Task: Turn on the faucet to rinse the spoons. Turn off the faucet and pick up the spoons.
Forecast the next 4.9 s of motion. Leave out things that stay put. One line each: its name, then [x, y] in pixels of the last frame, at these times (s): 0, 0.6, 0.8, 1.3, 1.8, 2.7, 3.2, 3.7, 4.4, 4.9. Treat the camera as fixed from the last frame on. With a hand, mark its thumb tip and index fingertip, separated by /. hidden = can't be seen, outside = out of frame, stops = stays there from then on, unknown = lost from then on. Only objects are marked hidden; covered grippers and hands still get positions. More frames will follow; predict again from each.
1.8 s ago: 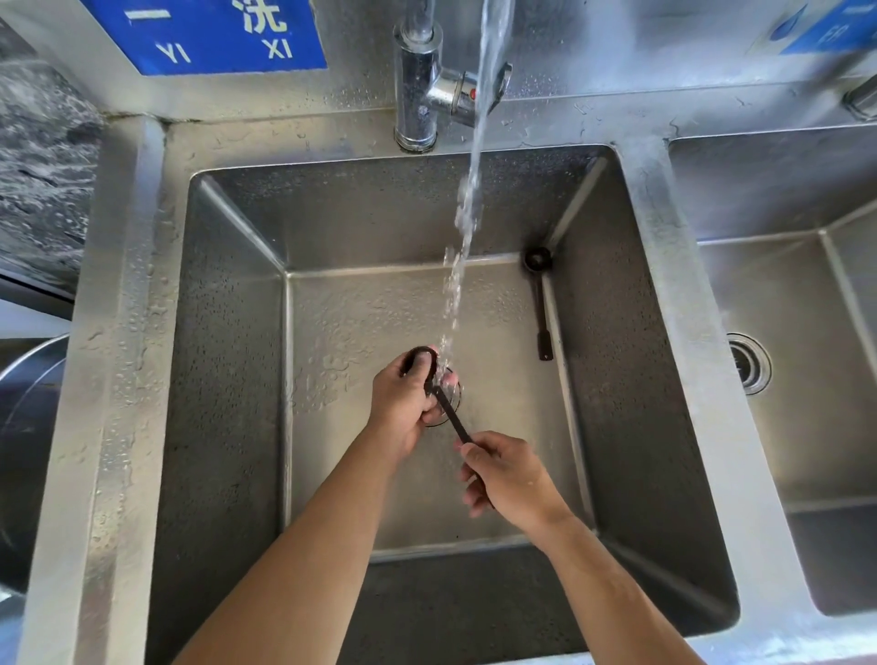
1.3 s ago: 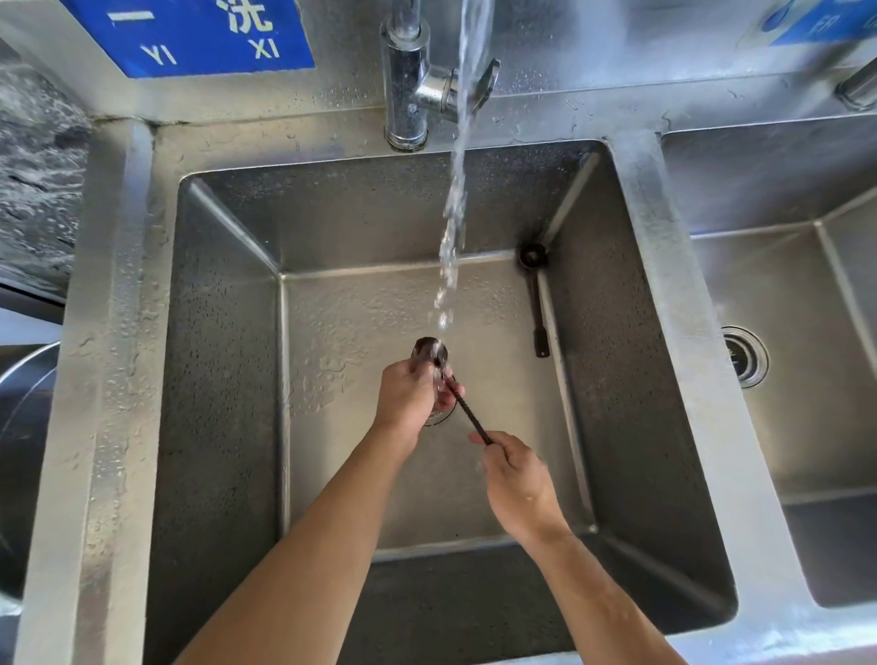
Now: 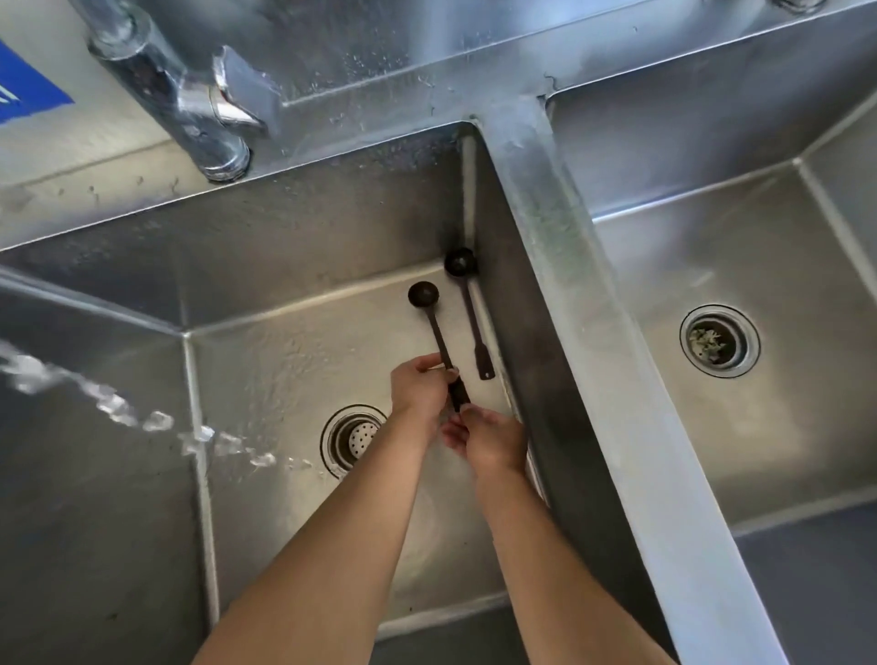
dark long-handled measuring spoon: [443, 350] [440, 328] [441, 327] [439, 322] [426, 323] [426, 323] [426, 323] [426, 323] [426, 323] [437, 318]
chrome faucet lever handle: [244, 91] [244, 91] [244, 91] [244, 91] [244, 91] [225, 90] [237, 89] stops
left hand: [453, 380]/[450, 361] [450, 348]/[441, 340] [449, 348]/[441, 342] [426, 362]/[423, 365] [370, 471]/[379, 478] [173, 208]/[185, 179] [182, 209]/[183, 166] [184, 209]/[182, 168] [362, 354]/[370, 355] [442, 321]/[434, 339]
right hand: [463, 415]/[453, 414] [454, 393]/[451, 391] [454, 387]/[449, 388] [449, 380]/[440, 392] [388, 371]/[406, 364] [252, 121]/[256, 130] [262, 116]/[287, 117] [244, 99]/[286, 119] [459, 340]/[460, 336] [464, 321]/[469, 321]

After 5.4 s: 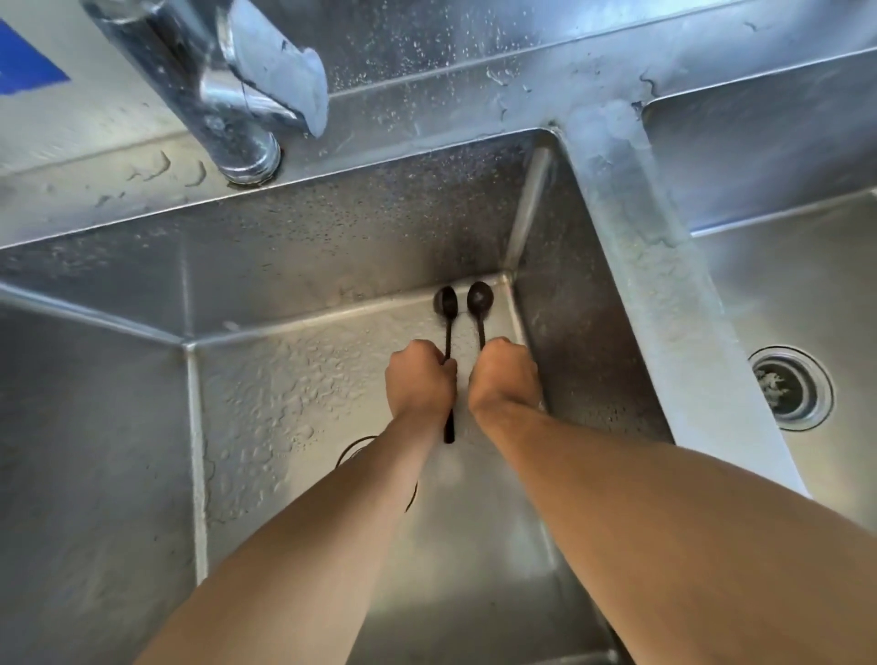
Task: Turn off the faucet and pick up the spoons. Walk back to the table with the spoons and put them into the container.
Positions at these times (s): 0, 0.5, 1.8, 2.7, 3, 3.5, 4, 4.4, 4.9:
dark long-handled measuring spoon: [448, 359] [346, 429] hidden hidden hidden hidden hidden hidden hidden
dark long-handled measuring spoon: [484, 354] [475, 419] hidden hidden hidden hidden hidden hidden hidden
left hand: [445, 370]/[442, 386] [343, 440]/[351, 441] unknown
right hand: [503, 364]/[496, 360] [491, 428]/[488, 420] unknown

